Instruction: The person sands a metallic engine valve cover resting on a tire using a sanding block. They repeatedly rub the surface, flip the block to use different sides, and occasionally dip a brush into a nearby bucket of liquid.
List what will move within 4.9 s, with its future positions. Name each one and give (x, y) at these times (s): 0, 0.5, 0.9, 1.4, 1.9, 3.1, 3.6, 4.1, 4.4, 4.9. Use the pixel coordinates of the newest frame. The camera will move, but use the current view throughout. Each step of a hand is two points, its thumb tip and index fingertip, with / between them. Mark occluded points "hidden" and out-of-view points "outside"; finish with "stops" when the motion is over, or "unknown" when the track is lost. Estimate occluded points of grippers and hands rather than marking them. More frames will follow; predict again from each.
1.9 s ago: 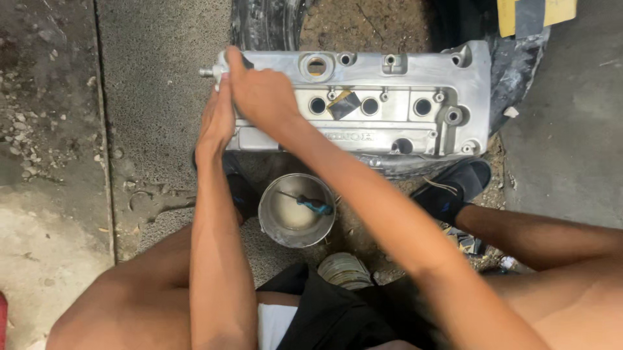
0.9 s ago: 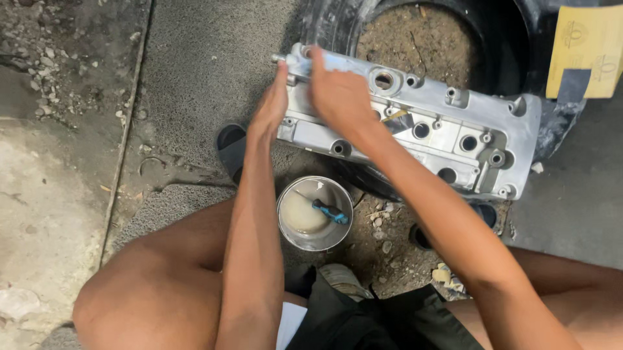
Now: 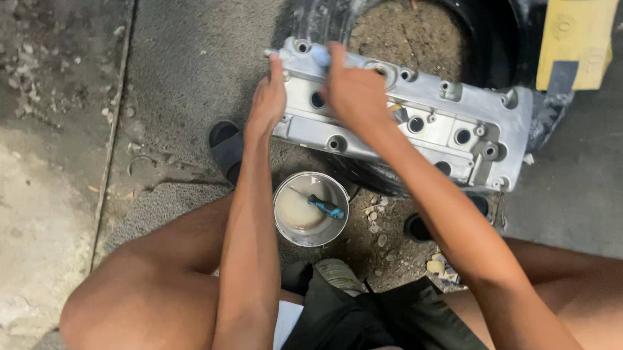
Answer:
silver engine valve cover: (397, 117) (397, 113) (406, 118) (406, 118) (406, 118) (406, 118) (406, 118) (406, 118) (392, 113) (354, 97)
green sanding block: hidden hidden (395, 91) (400, 101) outside (615, 127) (534, 87) (521, 88) (504, 92) (461, 78)
left hand: (272, 51)/(278, 71) (271, 48)/(279, 77) (302, 38)/(295, 37) (375, 92)/(381, 67) (389, 158)/(391, 149) (308, 211)/(305, 220) (429, 175)/(434, 145) (350, 157)/(339, 111) (355, 154)/(357, 110) (330, 140)/(326, 96)
right hand: (326, 72)/(339, 35) (349, 66)/(360, 33) (405, 83)/(386, 71) (405, 103)/(409, 71) outside outside (543, 81)/(531, 72) (505, 88)/(519, 81) (476, 110)/(500, 108) (434, 86)/(473, 83)

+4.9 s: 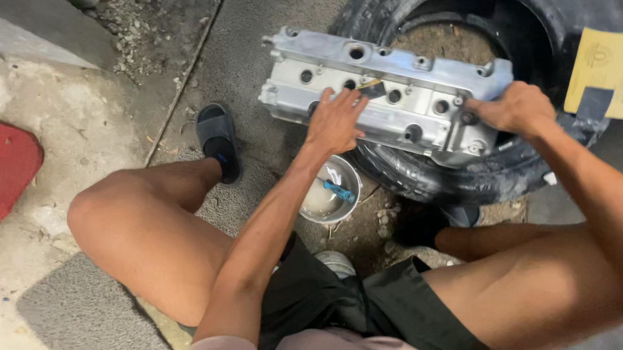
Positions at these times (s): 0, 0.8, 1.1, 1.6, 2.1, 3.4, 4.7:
silver engine valve cover: (386, 95) (328, 76) stops
green sanding block: (493, 99) (404, 53) hidden hidden hidden hidden hidden
blue-handled screwdriver: (335, 189) (335, 189) (339, 191) (363, 175) (526, 139) hidden (502, 152)
left hand: (359, 138)/(363, 97) (294, 135)/(279, 104) (318, 191)/(321, 178) (336, 191)/(327, 170) (444, 166)/(453, 129) (321, 191)/(323, 202) (377, 138)/(393, 94)
right hand: (466, 106)/(506, 110) (388, 60)/(418, 49) (489, 77)/(486, 69) (432, 110)/(445, 115) (455, 105)/(447, 126) (422, 204)/(431, 211) (483, 137)/(508, 132)

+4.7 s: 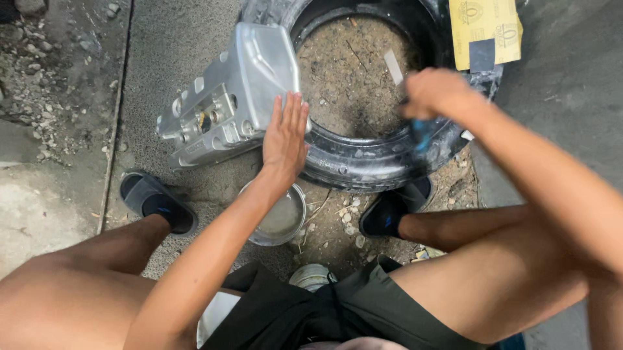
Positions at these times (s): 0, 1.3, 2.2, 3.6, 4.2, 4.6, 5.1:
green sanding block: hidden hidden hidden (432, 112) (403, 101) (342, 67) (291, 37)
blue-handled screwdriver: (419, 124) (349, 176) (349, 168) (239, 277) stops
left hand: (308, 146)/(306, 101) (237, 104)/(218, 76) (225, 121)/(230, 133) (305, 195)/(301, 202) (307, 127)/(302, 109) (299, 90)/(275, 43) (311, 129)/(308, 92)
right hand: (403, 114)/(425, 102) (336, 169)/(363, 158) (360, 175)/(363, 159) (394, 116)/(396, 108) (382, 120)/(382, 108) (333, 101)/(340, 94) (272, 43)/(278, 35)

